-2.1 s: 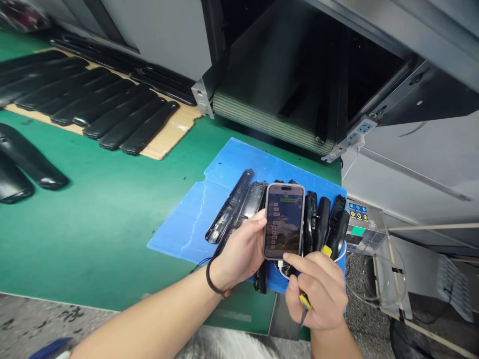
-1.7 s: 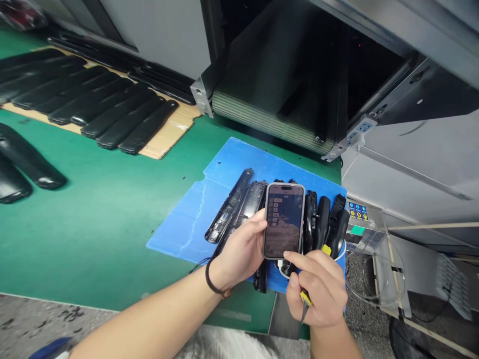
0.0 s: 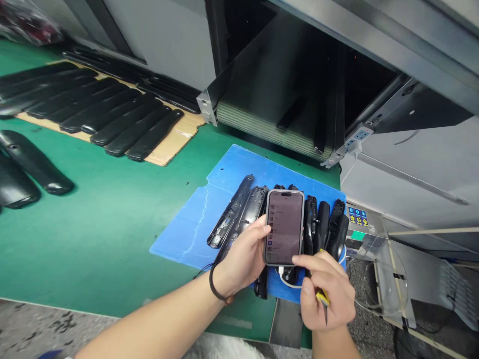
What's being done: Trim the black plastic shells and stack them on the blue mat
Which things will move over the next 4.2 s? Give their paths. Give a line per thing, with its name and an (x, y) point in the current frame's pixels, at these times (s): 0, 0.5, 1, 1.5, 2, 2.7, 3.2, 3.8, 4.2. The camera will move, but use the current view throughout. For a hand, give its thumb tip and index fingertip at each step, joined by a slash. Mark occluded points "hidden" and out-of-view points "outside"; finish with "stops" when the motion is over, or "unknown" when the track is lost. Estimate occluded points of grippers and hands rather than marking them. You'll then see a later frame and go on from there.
smartphone: (284, 228) (286, 230) (292, 225) (352, 203) (332, 174) stops
yellow-handled trimming knife: (323, 297) (308, 288) (312, 254) (379, 215) (363, 193) (344, 167) (330, 148) (286, 312) outside
long black plastic shell: (290, 113) (290, 113) (290, 113) (290, 113) (290, 113) (289, 121) (288, 127) (228, 251) outside
white charging cable: (288, 283) (286, 280) (352, 266) hidden hidden (336, 201) stops
left hand: (276, 226)/(290, 211) (277, 226)/(291, 212) (280, 232)/(297, 211) (292, 261)/(309, 230) (291, 269)/(311, 238) (290, 280)/(311, 248) (279, 253)/(295, 251) (242, 224)/(246, 217) outside/(205, 290)
right hand: (305, 278)/(306, 290) (294, 274)/(294, 285) (279, 255)/(317, 224) (357, 225)/(370, 205) (334, 186)/(343, 185) (340, 160)/(340, 163) (278, 139)/(288, 120) outside/(214, 354) outside

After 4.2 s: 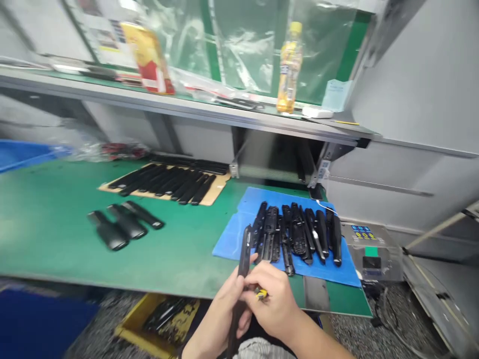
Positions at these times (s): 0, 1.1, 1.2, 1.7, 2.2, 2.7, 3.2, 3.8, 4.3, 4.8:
yellow-handled trimming knife: (261, 293) (229, 314) (226, 316) outside outside (144, 328) (189, 279) (195, 285) (180, 315) (180, 324)
long black plastic shell: (241, 279) outside outside outside outside outside outside outside outside outside
left hand: (245, 272)/(255, 259) outside outside outside outside (44, 348)/outside (118, 332)/outside (128, 320)/(143, 346) (112, 306)/(125, 337) (99, 305)/(119, 331)

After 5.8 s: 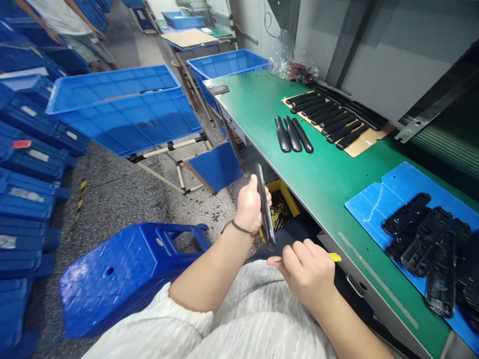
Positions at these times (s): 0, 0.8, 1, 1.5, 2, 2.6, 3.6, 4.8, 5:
yellow-handled trimming knife: (314, 258) (303, 255) (313, 262) (336, 255) (350, 256) (344, 243) (364, 243) (327, 262) (324, 262)
long black plastic shell: (265, 207) (275, 212) (278, 222) (289, 238) (292, 242) (294, 256) (299, 264) (290, 225) (285, 218)
left hand: (254, 172)/(263, 185) (264, 179)/(256, 178) (293, 236)/(287, 239) (305, 241)/(288, 250) (297, 226)/(292, 245) (304, 227)/(306, 247) (312, 225)/(307, 252) (296, 176)/(295, 205) (285, 170)/(291, 195)
right hand: (268, 262)/(288, 262) (284, 247)/(286, 255) (293, 260)/(295, 263) (289, 285)/(307, 268) (289, 273)/(313, 270) (336, 239)/(329, 234) (314, 242)/(326, 245) (269, 285)/(295, 271) (271, 277)/(296, 271)

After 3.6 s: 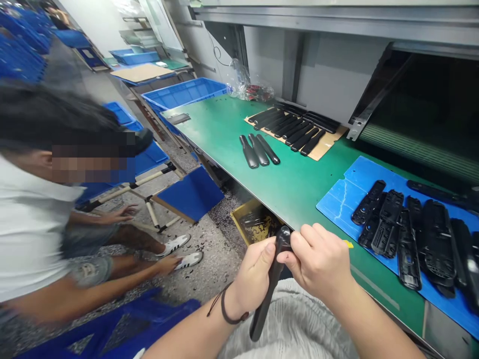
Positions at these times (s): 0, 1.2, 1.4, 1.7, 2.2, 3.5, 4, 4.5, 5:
yellow-handled trimming knife: (326, 242) (303, 270) (301, 271) (303, 271) (287, 262) (320, 268) (324, 262) (327, 254) (328, 252)
long black plastic shell: (270, 282) (259, 242) (254, 237) (250, 234) (249, 225) (273, 262) (272, 254) (272, 253) (277, 248)
left hand: (276, 239)/(279, 266) (253, 194)/(261, 222) (244, 190)/(257, 212) (237, 198)/(247, 209) (227, 201)/(238, 210) (272, 243)/(270, 258) (275, 232)/(263, 254) (278, 233)/(265, 255) (284, 227)/(277, 252)
right hand: (279, 255)/(297, 253) (247, 315)/(276, 289) (248, 305)/(276, 289) (256, 284)/(278, 286) (268, 267)/(270, 246) (271, 284)/(294, 285) (279, 276)/(300, 286) (277, 269)/(301, 269) (286, 257)/(300, 262)

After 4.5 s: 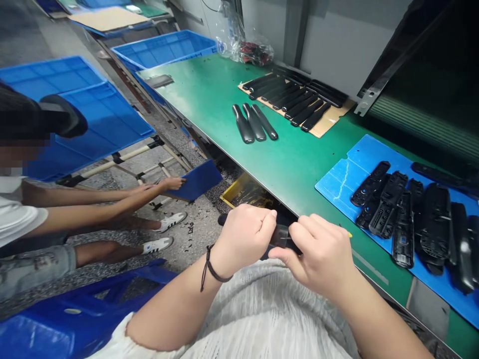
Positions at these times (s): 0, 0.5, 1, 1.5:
yellow-handled trimming knife: (326, 234) (326, 232) (329, 228) (306, 232)
long black plastic shell: (266, 232) (272, 227) (262, 227) (269, 249)
left hand: (273, 212)/(258, 234) (280, 206)/(271, 231) (273, 206)/(263, 231) (289, 220)/(278, 244)
right hand: (270, 249)/(296, 249) (281, 236)/(295, 241) (278, 236)/(301, 239) (295, 229)/(296, 239)

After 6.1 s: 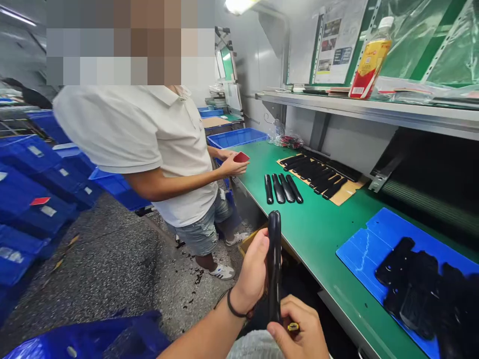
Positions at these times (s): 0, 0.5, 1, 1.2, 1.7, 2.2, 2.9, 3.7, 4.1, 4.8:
yellow-handled trimming knife: (293, 327) (382, 273) (378, 273) (373, 278) (351, 293) (348, 302) (336, 317) (314, 303) (305, 302) (333, 322)
long black plastic shell: (274, 271) (292, 306) (305, 315) (305, 316) (301, 301) (300, 294) (295, 279) (279, 258) (287, 264) (305, 307)
left hand: (273, 236)/(278, 235) (309, 256)/(318, 257) unknown
right hand: (269, 325)/(277, 330) (345, 277)/(336, 268) (316, 283)/(337, 277) (318, 282)/(335, 279) (296, 312)/(320, 301) (292, 317)/(314, 311) outside/(306, 339) (309, 309)/(304, 287) (294, 307)/(299, 297) (320, 342)/(319, 323)

